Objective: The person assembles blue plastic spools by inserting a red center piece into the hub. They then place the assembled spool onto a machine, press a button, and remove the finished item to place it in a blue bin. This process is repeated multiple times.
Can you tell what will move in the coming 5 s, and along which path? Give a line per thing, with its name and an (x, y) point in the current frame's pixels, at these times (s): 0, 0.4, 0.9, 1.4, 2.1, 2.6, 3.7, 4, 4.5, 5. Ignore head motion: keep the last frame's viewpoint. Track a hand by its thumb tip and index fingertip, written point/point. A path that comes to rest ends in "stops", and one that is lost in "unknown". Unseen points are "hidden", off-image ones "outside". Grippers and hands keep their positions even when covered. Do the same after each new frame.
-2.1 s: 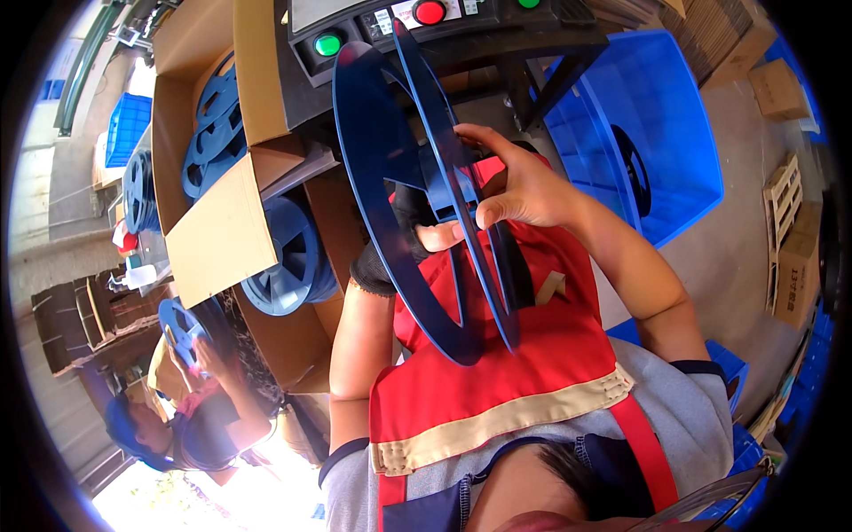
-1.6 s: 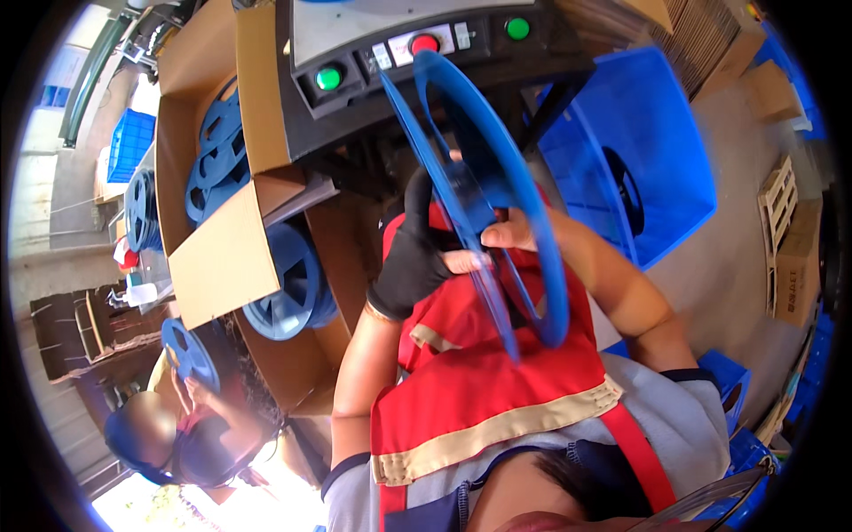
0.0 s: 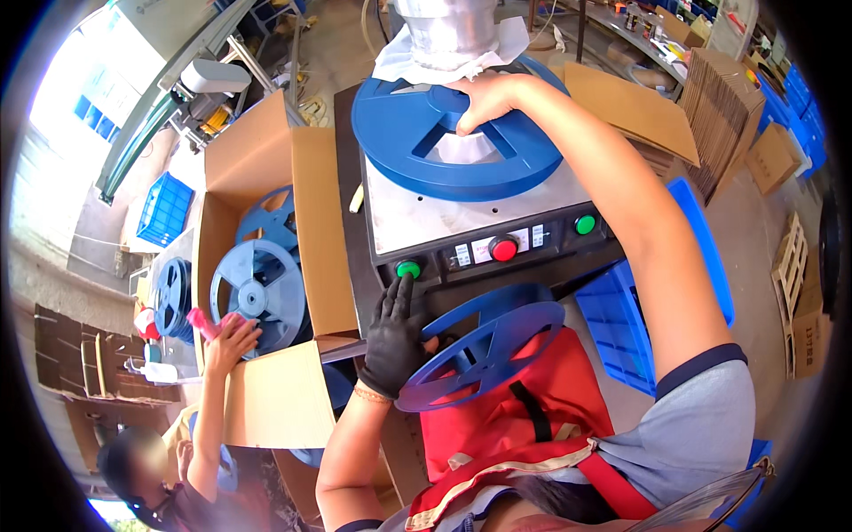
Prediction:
blue plastic spool: (482, 348) (486, 348) (513, 361) (701, 296) (668, 309) (649, 316) stops
blue plastic spool half: hidden hidden hidden hidden (269, 287) (263, 279) (485, 364) (480, 400) (446, 459) (481, 443)
blue plastic spool half: hidden hidden hidden hidden hidden (268, 293) (563, 367) (655, 333) (509, 422) (539, 451)
left hand: (436, 340)/(428, 317) (439, 330)/(431, 311) (505, 400)/(513, 380) (474, 363)/(467, 344) (310, 279)/(287, 243) (284, 289)/(277, 279) (403, 436)/(426, 425) (346, 437)/(381, 428) (489, 440)/(495, 410) (522, 441)/(510, 402)
right hand: (463, 136)/(443, 88) (552, 159)/(561, 107) (552, 393)/(539, 338) (714, 316)/(713, 312) (667, 342)/(667, 338) (659, 335)/(657, 329) (658, 331)/(655, 318) (692, 308)/(687, 301) (504, 336)/(510, 328) (555, 487)/(522, 405)

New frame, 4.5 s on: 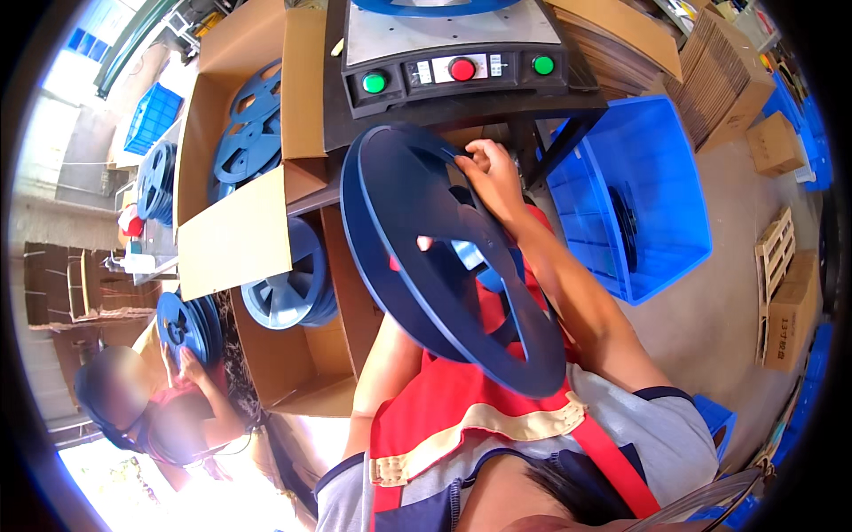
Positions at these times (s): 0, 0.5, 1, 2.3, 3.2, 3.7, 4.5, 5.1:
blue plastic spool: (437, 4) (437, 4) (437, 4) (437, 4) (437, 4) outside (429, 225) (448, 188)
blue plastic spool half: (386, 253) (425, 234) (424, 226) (412, 233) (490, 216) (638, 116) outside outside
blue plastic spool half: (466, 259) (488, 244) (472, 215) (467, 222) (536, 206) (660, 119) outside outside
left hand: (431, 220)/(443, 206) (467, 225)/(458, 195) (490, 252)/(478, 204) (488, 258)/(476, 219) (528, 272)/(492, 191) (415, 16)/outside (389, 206)/(395, 189) (396, 147)/(391, 131)
right hand: (461, 159)/(469, 156) (507, 289)/(469, 196) (484, 230)/(468, 170) (483, 243)/(473, 171) (504, 251)/(505, 168) (637, 144)/(662, 95) outside (545, 76)/(570, 37)

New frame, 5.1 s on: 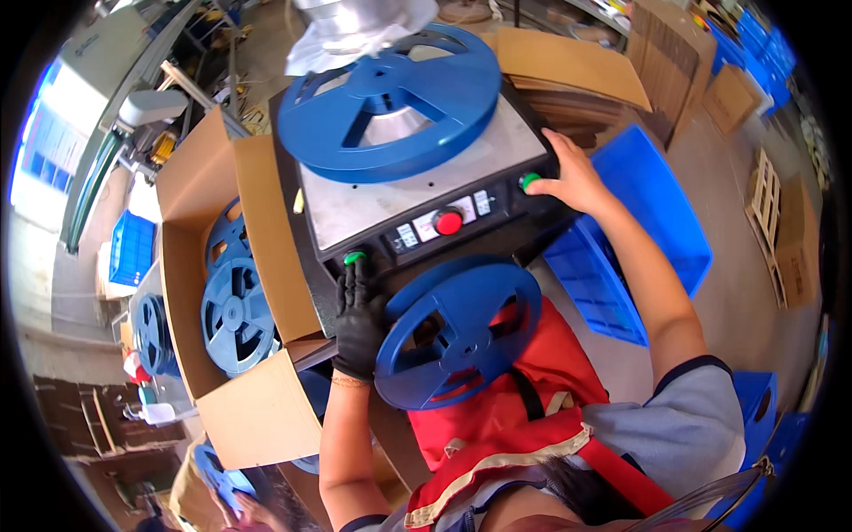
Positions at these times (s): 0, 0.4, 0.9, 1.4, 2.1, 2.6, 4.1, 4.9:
blue plastic spool: (459, 335) (513, 373) (682, 266) (623, 239) (628, 259) stops
blue plastic spool: hidden hidden hidden (234, 322) (227, 314) (305, 510) (502, 408) (459, 430)
left hand: (396, 308)/(384, 290) (474, 387)/(474, 374) (571, 348)/(569, 327) (283, 367)/(275, 358) (240, 337)/(234, 339) (365, 505)/(368, 502) (575, 456)/(559, 431) (475, 427)/(469, 368)
right hand: (529, 184)/(544, 124) (523, 359)/(500, 312) (706, 279)/(703, 270) (654, 271)/(654, 264) (566, 292)/(561, 290) (449, 504)/(401, 499) (549, 414)/(501, 351) (521, 418)/(491, 392)

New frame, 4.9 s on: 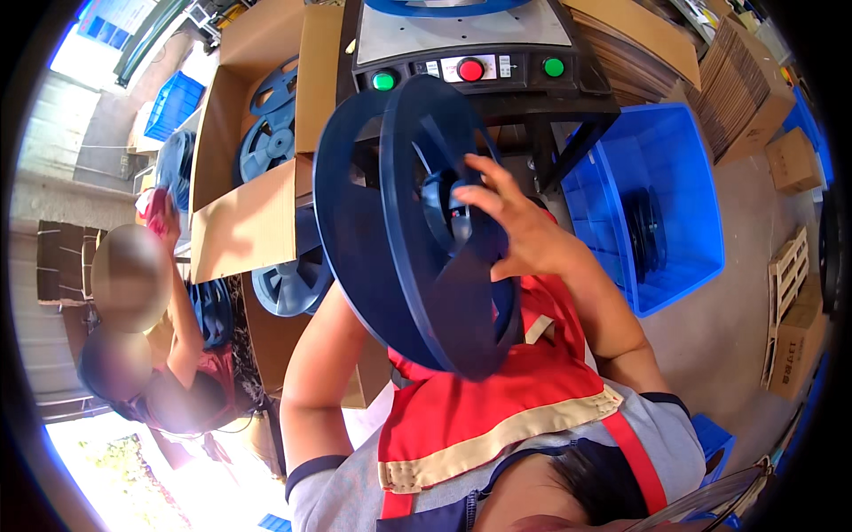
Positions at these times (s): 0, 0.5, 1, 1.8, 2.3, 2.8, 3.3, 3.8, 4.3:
blue plastic spool half: (446, 7) (446, 7) (446, 7) (446, 7) (446, 7) (446, 7) (446, 7) outside (422, 247)
blue plastic spool half: outside outside outside outside outside outside outside outside (424, 214)
blue plastic spool: (419, 226) (425, 249) (487, 220) (462, 219) (462, 219) (537, 204) (616, 145) (651, 97) outside
left hand: (435, 208)/(452, 182) (457, 266)/(448, 191) (476, 275)/(447, 180) (479, 263)/(479, 216) (484, 265)/(480, 210) (534, 275)/(483, 166) (418, 41)/outside (353, 25)/outside (364, 209)/(372, 191)
right hand: (487, 267)/(463, 186) (502, 288)/(453, 225) (484, 274)/(472, 181) (481, 272)/(479, 183) (482, 272)/(480, 181) (550, 266)/(518, 223) (615, 197)/(637, 118) (653, 127)/(667, 60) outside

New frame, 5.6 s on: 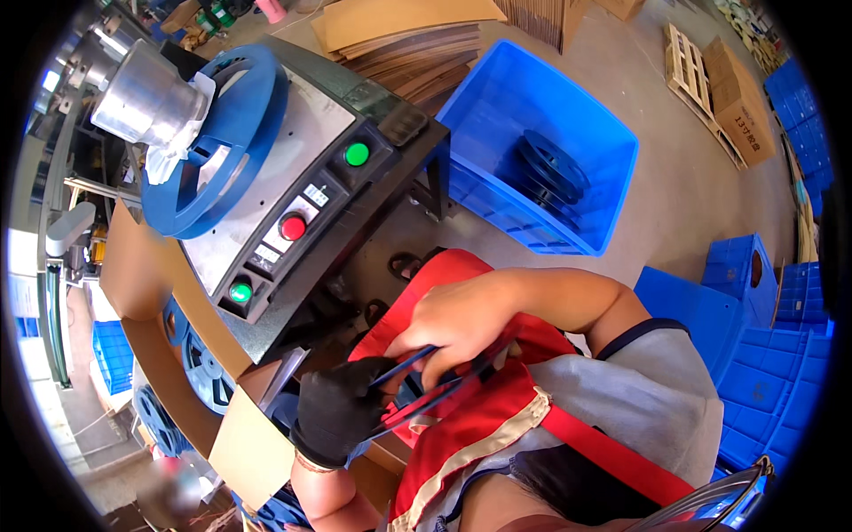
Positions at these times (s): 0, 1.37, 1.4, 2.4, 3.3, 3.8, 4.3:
blue plastic spool half: (419, 388) (550, 167) stops
blue plastic spool half: (410, 372) (555, 162) stops
blue plastic spool half: hidden (199, 368) (200, 369) (152, 418) (393, 487) (359, 513) (389, 419)
blue plastic spool half: hidden hidden hidden (183, 393) (391, 454) (539, 244) (419, 338)
left hand: (393, 384)/(381, 358) (221, 375)/(225, 384) (225, 377)/(228, 385) (187, 431)/(179, 431) (360, 489)/(350, 490) (378, 486)/(359, 485) (414, 423)/(415, 387)
right hand: (425, 373)/(395, 349) (472, 270)/(468, 269) (473, 269)/(469, 268) (444, 292)/(439, 290) (444, 392)/(366, 430) (522, 294)/(494, 210) (429, 359)/(407, 320)

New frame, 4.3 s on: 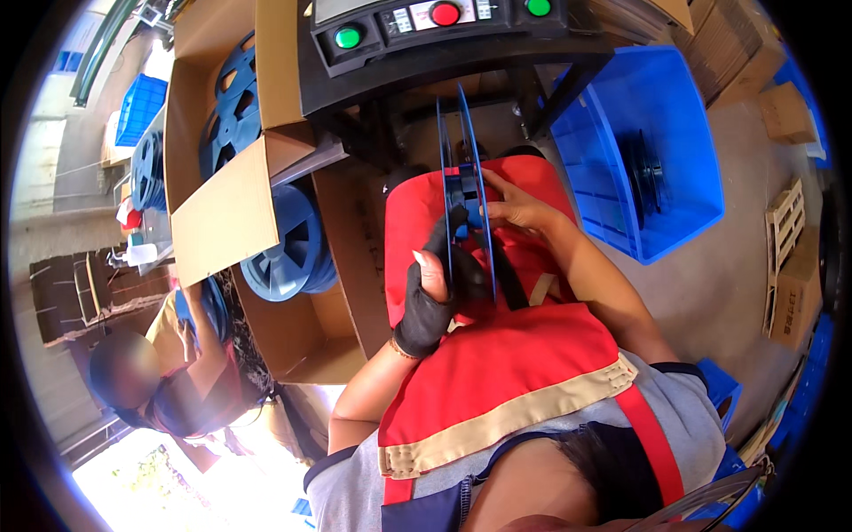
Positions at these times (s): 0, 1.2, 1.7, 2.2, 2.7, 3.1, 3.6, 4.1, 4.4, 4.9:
blue plastic spool: outside outside outside outside outside outside outside outside (322, 241) (427, 135)
blue plastic spool half: (446, 199) (410, 187) (408, 186) (405, 182) (407, 181) (417, 174) (595, 130) (636, 32) outside outside
blue plastic spool half: (477, 193) (522, 170) (472, 170) (467, 172) (468, 172) (475, 167) (645, 131) (654, 33) outside outside
left hand: (438, 248)/(457, 220) (466, 226)/(463, 150) (479, 234)/(471, 159) (481, 231)/(474, 163) (485, 233)/(479, 173) (487, 215)/(482, 164) (504, 127)/(509, 61) outside (240, 197)/(237, 183) (378, 114)/(372, 95)
right hand: (478, 212)/(472, 174) (498, 223)/(476, 131) (489, 215)/(475, 120) (487, 219)/(476, 122) (488, 219)/(477, 120) (488, 204)/(475, 113) (582, 174)/(596, 97) (651, 61)/(670, 3) outside outside

